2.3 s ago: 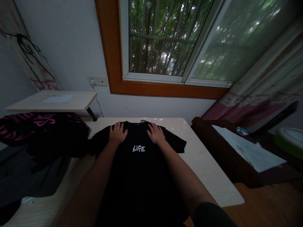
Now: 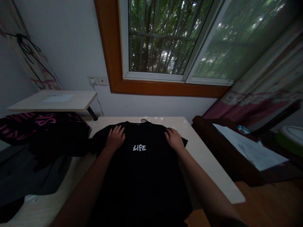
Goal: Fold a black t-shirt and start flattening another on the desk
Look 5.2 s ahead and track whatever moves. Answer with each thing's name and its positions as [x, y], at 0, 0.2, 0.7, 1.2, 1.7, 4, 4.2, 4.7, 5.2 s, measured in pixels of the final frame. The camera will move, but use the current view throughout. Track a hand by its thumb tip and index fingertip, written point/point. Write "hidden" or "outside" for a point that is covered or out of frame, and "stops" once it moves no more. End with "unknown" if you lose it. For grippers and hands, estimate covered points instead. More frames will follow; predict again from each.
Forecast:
black t-shirt with white lettering: [141, 170] [141, 169] [145, 168] stops
left hand: [124, 135]/[124, 128] [124, 134]/[124, 128] [129, 134]/[128, 128] [111, 130]/[112, 125] [99, 139]/[102, 134] unknown
right hand: [166, 133]/[166, 129] [173, 133]/[176, 133] [176, 129]/[179, 129] [168, 128]/[169, 126] [154, 139]/[153, 138] [154, 140]/[152, 139] [155, 140]/[152, 139] [155, 140]/[153, 139] [154, 138]/[152, 135]

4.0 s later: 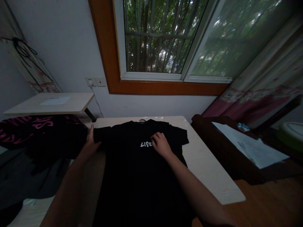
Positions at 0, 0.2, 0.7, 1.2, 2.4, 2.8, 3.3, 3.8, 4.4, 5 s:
right hand: [153, 140]/[151, 139] [153, 140]/[151, 139] [153, 140]/[151, 139] [153, 138]/[151, 136] [144, 120]/[142, 118] [131, 122]/[128, 120] [130, 125]/[129, 120] [128, 130]/[128, 123] [132, 137]/[133, 129] [157, 129]/[156, 125]

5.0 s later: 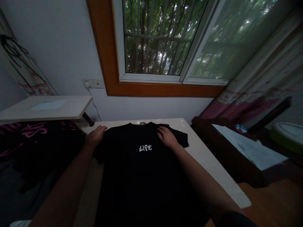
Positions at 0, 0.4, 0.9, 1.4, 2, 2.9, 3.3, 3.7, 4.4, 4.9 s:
left hand: [105, 131]/[107, 129] [106, 130]/[107, 129] [134, 137]/[135, 132] [129, 146]/[128, 138] [101, 143]/[101, 137] [107, 131]/[107, 130] [136, 152]/[142, 151] [111, 153]/[115, 148] [105, 161]/[108, 156] [106, 161]/[110, 157]
right hand: [158, 133]/[158, 129] [157, 129]/[157, 124] [144, 137]/[145, 130] [157, 142]/[158, 135] [158, 142]/[158, 135] [158, 142]/[158, 136] [158, 142]/[158, 136] [157, 142]/[156, 137] [132, 149]/[130, 149] [138, 146]/[136, 146]

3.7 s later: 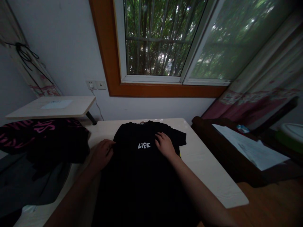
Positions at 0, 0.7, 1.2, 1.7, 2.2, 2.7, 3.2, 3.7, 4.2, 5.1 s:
left hand: [112, 149]/[116, 145] [106, 157]/[109, 152] [107, 157]/[111, 153] [105, 156]/[110, 153] [104, 158]/[108, 155] [104, 159]/[110, 153] [109, 136]/[111, 135] [122, 129]/[125, 128] [123, 126]/[122, 127] [129, 133]/[131, 130]
right hand: [156, 140]/[155, 135] [131, 146]/[130, 146] [137, 143]/[135, 143] [121, 165]/[119, 154] [118, 161]/[119, 159] [120, 161]/[120, 159] [136, 144]/[136, 141] [136, 145]/[136, 144] [137, 145]/[137, 143] [139, 144]/[138, 142]

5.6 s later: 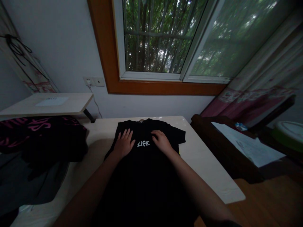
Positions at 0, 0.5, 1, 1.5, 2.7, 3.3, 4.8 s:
black t-shirt with white lettering: [143, 168] [142, 168] [142, 168] [142, 168] [138, 170] [131, 170] [133, 167]
left hand: [134, 140]/[132, 132] [132, 137]/[129, 129] [128, 139]/[127, 131] [116, 137]/[116, 131] [107, 140]/[106, 143] [98, 143]/[97, 143] [123, 130]/[121, 123]
right hand: [153, 137]/[151, 134] [161, 137]/[162, 130] [159, 138]/[159, 132] [159, 138]/[159, 132] [152, 140]/[152, 134] [149, 140]/[149, 134] [150, 127]/[150, 122]

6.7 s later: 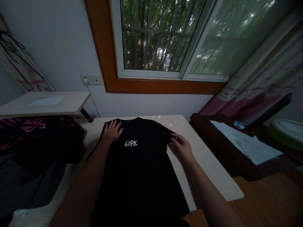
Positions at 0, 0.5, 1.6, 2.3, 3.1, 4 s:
right hand: [172, 139]/[172, 135] [177, 137]/[175, 135] [175, 127]/[174, 127] [149, 134]/[153, 127] [149, 129]/[152, 122] [147, 124]/[150, 119]

